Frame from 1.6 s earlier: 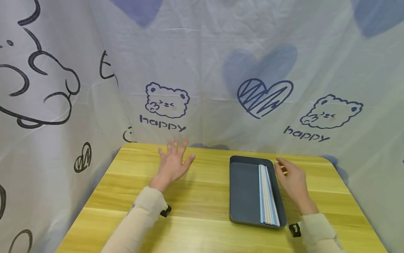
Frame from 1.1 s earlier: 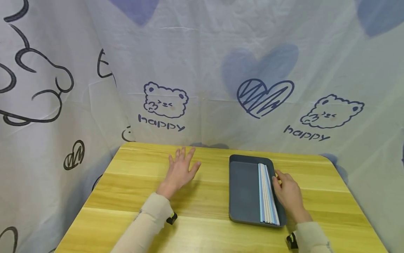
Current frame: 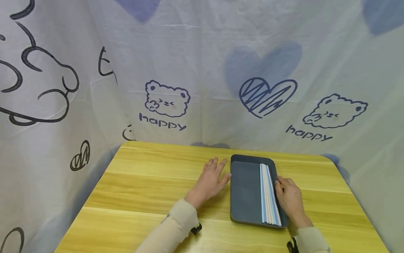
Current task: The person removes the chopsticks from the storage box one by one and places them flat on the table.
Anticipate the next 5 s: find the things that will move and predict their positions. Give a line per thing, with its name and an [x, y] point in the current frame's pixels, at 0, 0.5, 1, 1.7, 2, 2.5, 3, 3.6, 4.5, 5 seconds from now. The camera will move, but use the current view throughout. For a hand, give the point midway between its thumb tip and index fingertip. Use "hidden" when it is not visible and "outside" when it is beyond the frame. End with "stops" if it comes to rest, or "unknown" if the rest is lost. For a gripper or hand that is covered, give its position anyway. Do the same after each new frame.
light blue chopstick: [261, 193] [261, 193] [261, 193] [261, 193] [261, 193] [261, 193] [262, 192] [260, 192] [257, 187] [244, 176]
left hand: [226, 164] [238, 166] [248, 175] [253, 183] [255, 187] [257, 192] [258, 191] [256, 194] [253, 191] [242, 178]

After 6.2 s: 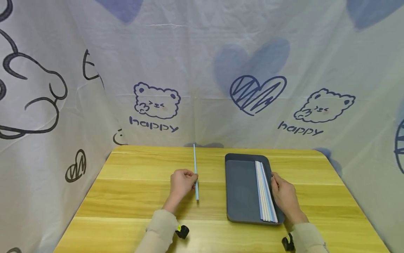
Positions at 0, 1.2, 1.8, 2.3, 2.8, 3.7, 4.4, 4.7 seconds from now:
light blue chopstick: [196, 171] [203, 183] stops
left hand: [196, 174] [202, 184] [202, 185] [202, 180] [218, 170] [245, 182] [255, 193] [257, 194]

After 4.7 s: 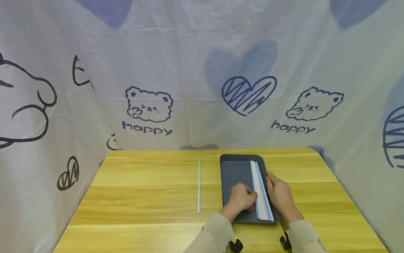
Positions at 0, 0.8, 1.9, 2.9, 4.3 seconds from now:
purple chopstick: [254, 190] [254, 190] [251, 190] [246, 185] [201, 176]
left hand: [252, 193] [250, 194] [249, 194] [246, 190] [201, 180]

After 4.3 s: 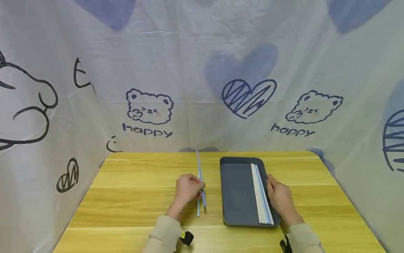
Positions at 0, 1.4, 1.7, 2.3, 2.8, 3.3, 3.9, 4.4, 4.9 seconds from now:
purple chopstick: [201, 178] [190, 189] stops
left hand: [201, 182] [188, 192] [189, 192] [189, 191] [194, 177] [227, 172] [249, 190] [252, 196] [252, 196]

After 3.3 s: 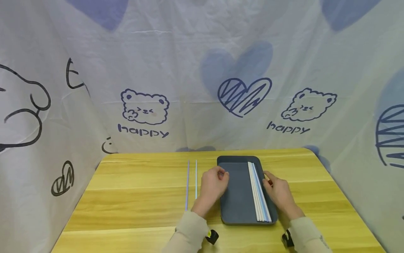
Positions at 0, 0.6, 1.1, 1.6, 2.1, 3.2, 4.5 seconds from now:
pale pink chopstick: [252, 191] [252, 191] [252, 191] [252, 191] [251, 191] [250, 188] [216, 175]
left hand: [224, 171] [246, 188] [249, 194] [249, 194] [248, 195] [249, 195] [215, 181]

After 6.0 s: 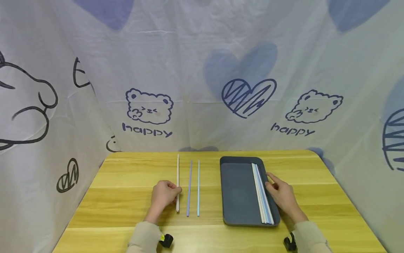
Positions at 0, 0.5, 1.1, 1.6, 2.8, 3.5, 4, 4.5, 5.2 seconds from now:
left hand: [179, 187] [177, 189] [177, 192] [176, 191] [227, 177] [238, 185] [245, 190] [250, 194] [252, 196]

